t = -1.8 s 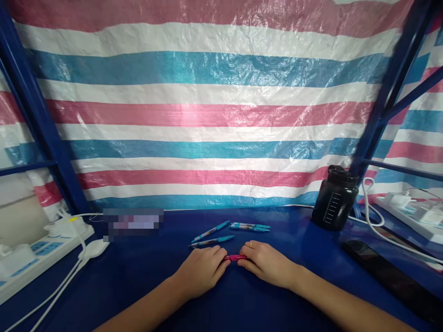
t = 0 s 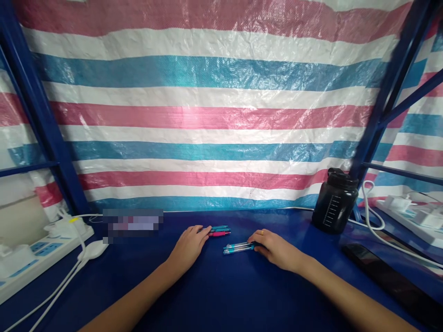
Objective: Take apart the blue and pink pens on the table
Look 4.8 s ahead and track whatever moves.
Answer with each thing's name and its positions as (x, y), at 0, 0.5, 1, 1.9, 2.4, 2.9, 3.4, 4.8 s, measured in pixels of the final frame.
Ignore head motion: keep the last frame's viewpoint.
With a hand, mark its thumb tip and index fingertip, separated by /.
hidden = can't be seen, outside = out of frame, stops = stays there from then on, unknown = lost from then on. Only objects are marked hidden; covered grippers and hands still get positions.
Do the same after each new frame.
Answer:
pink pen: (215, 234) (224, 234) stops
blue pen: (213, 228) (227, 226) stops
blue pen: (215, 231) (225, 230) stops
blue pen: (241, 245) (229, 241) (228, 240) (229, 238) (229, 237) (227, 238) (227, 246) (226, 247)
blue pen: (240, 250) (229, 246) (228, 246) (229, 243) (229, 241) (228, 248) (228, 254) (228, 258)
left hand: (207, 235)/(211, 228) (212, 236)/(215, 228) (201, 239)/(204, 241) (214, 245)/(215, 245) (212, 243)/(217, 238) (221, 253)/(222, 256) (220, 255)/(222, 259) (225, 259)/(216, 266)
right hand: (257, 247)/(248, 245) (244, 248)/(238, 234) (250, 242)/(247, 240) (250, 241)/(247, 240) (252, 237)/(246, 234) (245, 252)/(236, 247) (242, 255)/(242, 258) (238, 260)/(237, 262)

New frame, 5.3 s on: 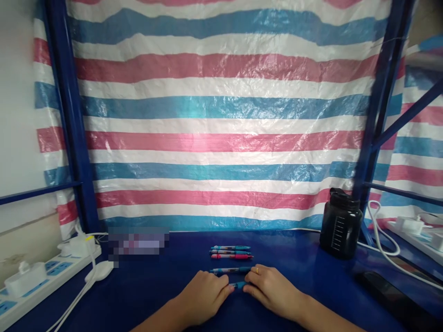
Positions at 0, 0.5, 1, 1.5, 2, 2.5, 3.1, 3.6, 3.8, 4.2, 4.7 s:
right hand: (244, 288)/(246, 290) (243, 290)/(247, 292) (241, 292)/(247, 302) (244, 288)/(244, 293) (244, 289)/(242, 288) (245, 286)/(246, 292) stops

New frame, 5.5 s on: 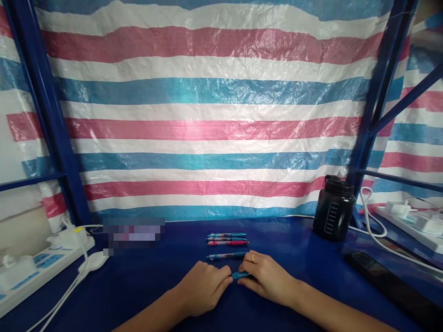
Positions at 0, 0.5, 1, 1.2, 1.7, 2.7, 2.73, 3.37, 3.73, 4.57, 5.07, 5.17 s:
blue pen: (234, 276) (234, 273) (234, 268) (236, 270) (236, 266) (237, 274) (236, 273) (236, 272) stops
left hand: (229, 277)/(224, 285) (229, 278)/(224, 284) (223, 273)/(222, 279) (220, 274)/(219, 280) (225, 269)/(220, 278) (223, 278)/(224, 284) (223, 278)/(224, 284) (221, 275)/(223, 281) stops
right hand: (238, 282)/(240, 276) (249, 273)/(244, 272) (250, 268)/(247, 270) (256, 266)/(254, 270) (251, 270)/(251, 272) (248, 275)/(247, 272) (249, 275)/(247, 273) (254, 271)/(251, 276) (253, 272)/(249, 275) (249, 268)/(242, 264) stops

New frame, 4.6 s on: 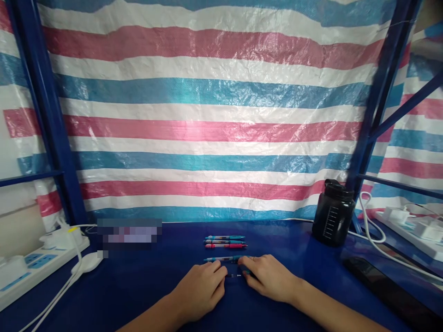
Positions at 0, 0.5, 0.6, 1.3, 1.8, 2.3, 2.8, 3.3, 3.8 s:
right hand: (247, 273)/(240, 269) (247, 275)/(240, 271) (248, 274)/(242, 271) (246, 274)/(244, 276) (251, 277)/(249, 278) (250, 281)/(247, 281) (250, 280)/(247, 281) (250, 280)/(249, 281) (248, 279)/(245, 280)

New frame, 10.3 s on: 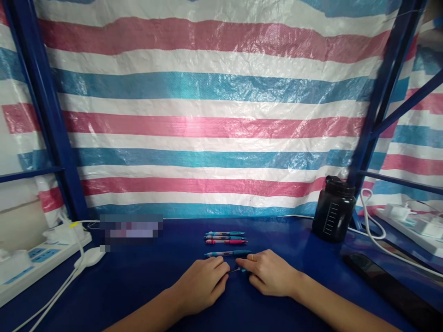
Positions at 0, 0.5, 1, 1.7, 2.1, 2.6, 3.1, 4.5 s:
left hand: (225, 276)/(226, 280) (225, 279)/(227, 282) (220, 279)/(221, 284) (221, 278)/(220, 282) (227, 273)/(230, 267) (231, 277)/(228, 275) (231, 278)/(229, 275) (231, 283)/(227, 281)
right hand: (251, 275)/(236, 264) (258, 269)/(252, 268) (255, 270)/(251, 270) (254, 270)/(249, 270) (247, 274)/(232, 264) (238, 280)/(237, 279) (241, 273)/(241, 279) (241, 283)/(250, 286)

